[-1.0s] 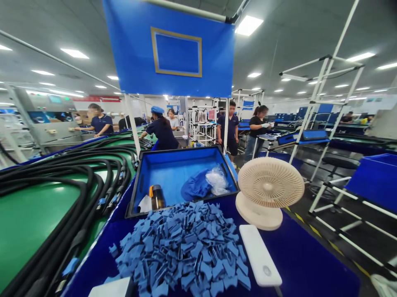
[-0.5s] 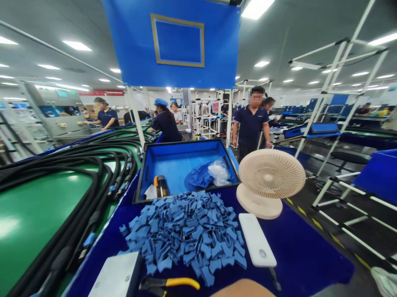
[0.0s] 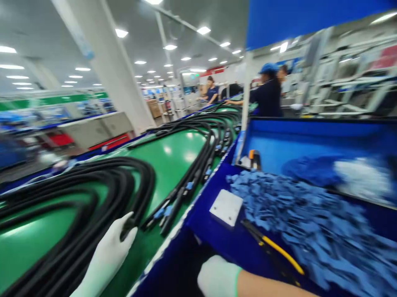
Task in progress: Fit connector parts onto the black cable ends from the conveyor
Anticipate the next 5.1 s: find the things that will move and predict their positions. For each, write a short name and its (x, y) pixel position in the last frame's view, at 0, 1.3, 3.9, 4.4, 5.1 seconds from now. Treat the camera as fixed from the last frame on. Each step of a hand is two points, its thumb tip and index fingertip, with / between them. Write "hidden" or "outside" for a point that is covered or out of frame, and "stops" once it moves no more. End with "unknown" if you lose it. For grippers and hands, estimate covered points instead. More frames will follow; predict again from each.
left hand: (133, 228)/(130, 214) (171, 222)/(172, 206) (125, 240)/(109, 227) (153, 207)/(142, 199) outside
right hand: outside/(193, 291) (209, 294)/outside unknown

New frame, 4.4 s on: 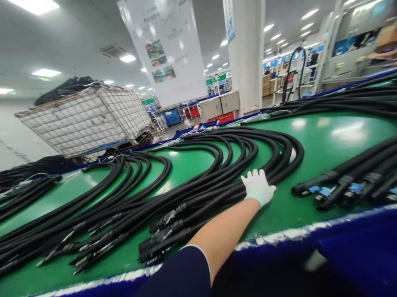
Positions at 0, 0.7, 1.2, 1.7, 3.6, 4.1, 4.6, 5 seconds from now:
black corrugated cable with connector end: hidden (255, 195) (293, 164) (333, 152) (383, 198) (392, 199) outside outside
left hand: (277, 185)/(264, 171) (213, 234)/(216, 225) (265, 184)/(258, 190) (315, 187)/(316, 184) outside outside outside outside

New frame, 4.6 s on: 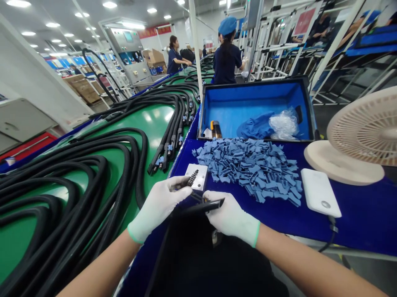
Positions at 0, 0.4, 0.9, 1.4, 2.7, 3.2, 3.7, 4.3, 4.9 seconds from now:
black corrugated cable with connector end: (141, 177) (141, 174) (139, 185) (135, 191) (123, 131) (159, 110) (168, 112) (166, 126) (164, 142)
yellow and black handled pliers: (208, 203) (225, 201) stops
small blue plastic clip: hidden hidden hidden hidden (225, 176) (228, 174) (186, 169) (160, 194) (135, 219)
left hand: (191, 189)/(191, 180) (191, 185)/(194, 176) (201, 210)/(212, 204) (202, 212)/(211, 208) (166, 178)/(166, 173) (184, 150)/(183, 147) (186, 153)/(185, 149) unknown
right hand: (210, 211)/(207, 213) (219, 225)/(213, 199) (215, 228)/(209, 212) (207, 219)/(207, 209) (230, 183)/(226, 183) (229, 180)/(226, 175) (185, 175)/(191, 177) (185, 177)/(185, 179) (174, 189)/(173, 190)

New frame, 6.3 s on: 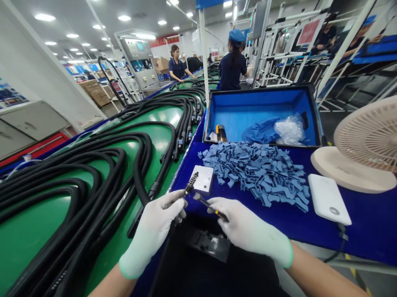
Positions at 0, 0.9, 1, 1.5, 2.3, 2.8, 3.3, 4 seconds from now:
black corrugated cable with connector end: (138, 169) (142, 168) (143, 168) (143, 166) (144, 162) (134, 161) (141, 165) (144, 172)
yellow and black handled pliers: (215, 211) (212, 211) (213, 212) (212, 211) (209, 206) (237, 200) stops
left hand: (186, 199)/(186, 192) (190, 201)/(191, 194) (191, 200)/(192, 194) (194, 197)/(194, 187) (198, 189)/(198, 179) (197, 186)/(195, 174) (213, 205)/(221, 199) (215, 210)/(227, 213)
right hand: (226, 219)/(212, 218) (223, 218)/(203, 212) (223, 217)/(204, 214) (222, 215)/(210, 217) (210, 213)/(214, 212) (226, 225)/(218, 200) (221, 220)/(217, 203) (229, 221)/(222, 185)

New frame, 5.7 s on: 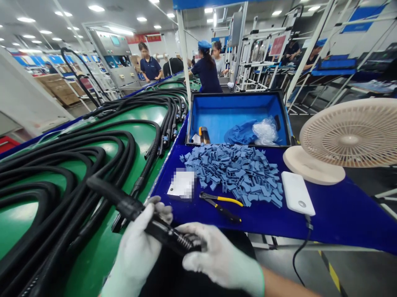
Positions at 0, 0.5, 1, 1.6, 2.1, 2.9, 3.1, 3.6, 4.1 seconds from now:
black corrugated cable with connector end: (102, 186) (116, 99) (133, 110) (134, 108) (108, 112) (142, 166) stops
black corrugated cable with connector end: hidden hidden hidden hidden hidden (100, 208) (87, 205) (92, 190) (100, 199)
small blue plastic clip: hidden (212, 170) (195, 179) (170, 172) (148, 183) (146, 195) stops
left hand: (156, 206)/(161, 200) (171, 154)/(169, 150) (174, 157)/(171, 154) (175, 157)/(173, 153) (157, 159)/(159, 162) (100, 220)/(96, 220) (75, 230)/(76, 234) (114, 228)/(114, 214) (160, 261)/(169, 266)
right hand: (189, 248)/(186, 226) (216, 182)/(213, 175) (190, 188)/(198, 184) (172, 181)/(179, 180) (168, 185)/(177, 187) (174, 185)/(175, 188) (175, 185)/(174, 188) (146, 277)/(133, 259) (197, 284)/(191, 275)

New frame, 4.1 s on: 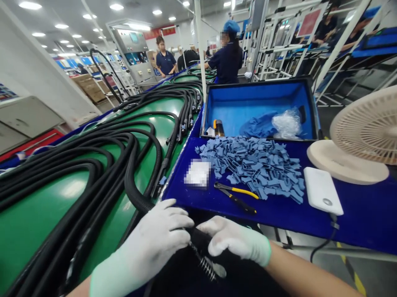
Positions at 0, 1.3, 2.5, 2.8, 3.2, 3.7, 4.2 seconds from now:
black corrugated cable with connector end: (130, 177) (135, 170) (137, 158) (138, 158) (138, 157) (140, 157) (142, 155)
yellow and black handled pliers: (236, 196) (236, 196) (206, 195) (206, 195) (207, 195) (209, 194) (211, 193)
left hand: (179, 235)/(187, 240) (180, 226)/(187, 231) (186, 186)/(188, 183) (188, 187)/(193, 191) (189, 191)/(193, 192) (199, 173)/(203, 172) (201, 175)/(202, 169)
right hand: (213, 257)/(207, 250) (212, 245)/(203, 242) (213, 210)/(195, 203) (213, 209)/(196, 204) (215, 209)/(205, 207) unknown

